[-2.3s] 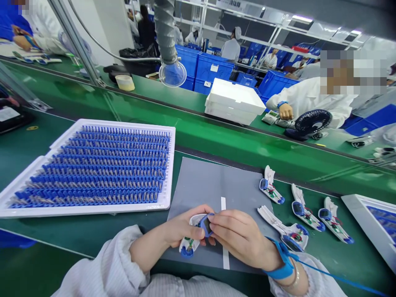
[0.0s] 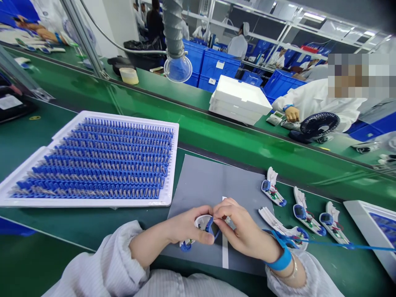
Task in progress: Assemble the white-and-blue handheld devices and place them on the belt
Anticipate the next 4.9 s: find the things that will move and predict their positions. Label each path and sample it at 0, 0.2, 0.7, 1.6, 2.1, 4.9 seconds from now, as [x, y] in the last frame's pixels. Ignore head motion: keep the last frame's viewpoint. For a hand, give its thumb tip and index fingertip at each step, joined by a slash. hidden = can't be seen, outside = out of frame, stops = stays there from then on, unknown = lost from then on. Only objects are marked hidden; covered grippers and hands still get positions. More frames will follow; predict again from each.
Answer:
white-and-blue handheld device: [202, 228] [202, 227] [201, 227] [209, 213] [205, 210] [200, 198]
left hand: [217, 244]/[216, 222] [214, 241]/[216, 221] [213, 238]/[216, 221] [221, 249]/[213, 208] [217, 233]/[209, 205] [208, 198]/[206, 187]
right hand: [219, 219]/[217, 222] [220, 220]/[217, 223] [220, 222]/[221, 222] [217, 216]/[212, 214] [210, 211]/[211, 214] unknown

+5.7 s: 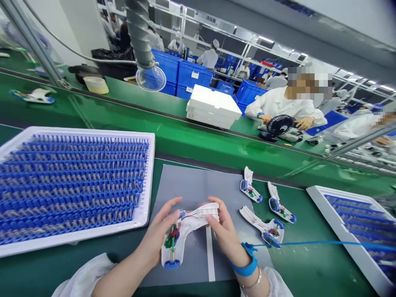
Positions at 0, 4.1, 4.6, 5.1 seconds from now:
white-and-blue handheld device: [278, 205] [285, 216] [302, 198] [252, 217]
right hand: [209, 214]/[210, 199] [275, 198]/[276, 203] [311, 194]/[295, 194] [272, 203]/[260, 203]

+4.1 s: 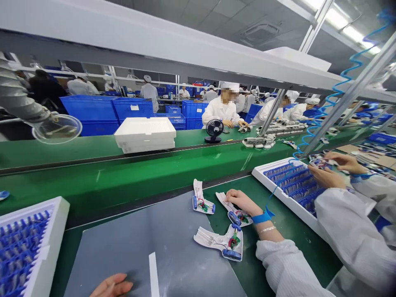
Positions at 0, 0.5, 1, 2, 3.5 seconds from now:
white-and-blue handheld device: [234, 211] [191, 206] [130, 264] outside hidden
right hand: [223, 196]/[227, 200] [205, 195]/[201, 200] [140, 243]/[137, 247] [134, 269]/[122, 280] unknown

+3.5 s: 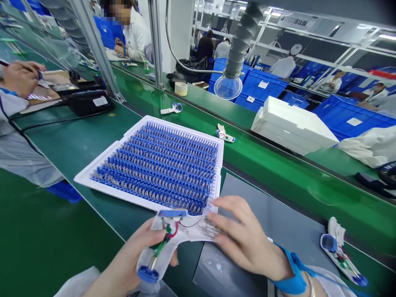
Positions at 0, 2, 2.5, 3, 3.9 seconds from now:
white-and-blue handheld device: [176, 233] hidden [192, 211] [256, 245] [301, 285]
white tray of blue parts: [158, 167] [188, 192] [184, 193] stops
small blue trigger piece: hidden hidden hidden [281, 262] [277, 277]
right hand: [218, 232]/[207, 214] [254, 211]/[248, 199] [252, 200]/[249, 200] [296, 246]/[292, 257] [276, 282]/[278, 267]

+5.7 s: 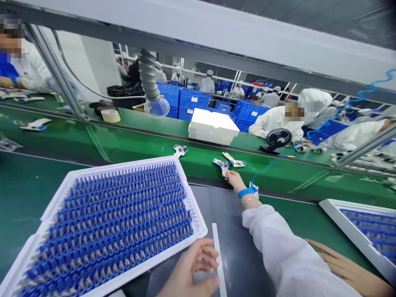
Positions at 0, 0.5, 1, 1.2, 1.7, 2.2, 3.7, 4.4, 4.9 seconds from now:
white-and-blue handheld device: [222, 167] [304, 184] stops
white-and-blue handheld device: [234, 161] [238, 158] [222, 238] [223, 279] [221, 294] [221, 293] [225, 260] [274, 216] [324, 221]
white-and-blue handheld device: [179, 151] [179, 151] [179, 151] [179, 151] [179, 151] [179, 151] [179, 151] [179, 151] [247, 162]
right hand: [222, 171]/[223, 171] [238, 161]/[241, 159] [237, 228]/[230, 216] [237, 280]/[223, 266] outside/[229, 284] outside [234, 273]/[233, 271] [275, 220]/[273, 220] [243, 169]/[245, 169]

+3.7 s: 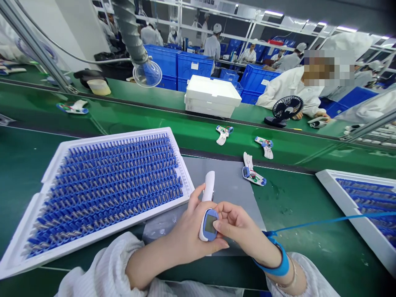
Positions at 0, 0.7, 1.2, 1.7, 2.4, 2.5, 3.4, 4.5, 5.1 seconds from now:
white-and-blue handheld device: [209, 214] [266, 182] [318, 187] hidden hidden hidden hidden hidden hidden
white-and-blue handheld device: [223, 134] [223, 134] [242, 132] [193, 195] [195, 235] [192, 233] [174, 212] [181, 200] [170, 196]
left hand: [226, 246]/[217, 213] [216, 242]/[215, 197] unknown
right hand: [212, 223]/[214, 222] [264, 184]/[263, 186] [241, 140]/[244, 140] [219, 196]/[205, 184] [199, 241]/[193, 232] [199, 246]/[194, 234] [206, 217]/[204, 215] [196, 220]/[201, 217] [196, 218]/[202, 216]

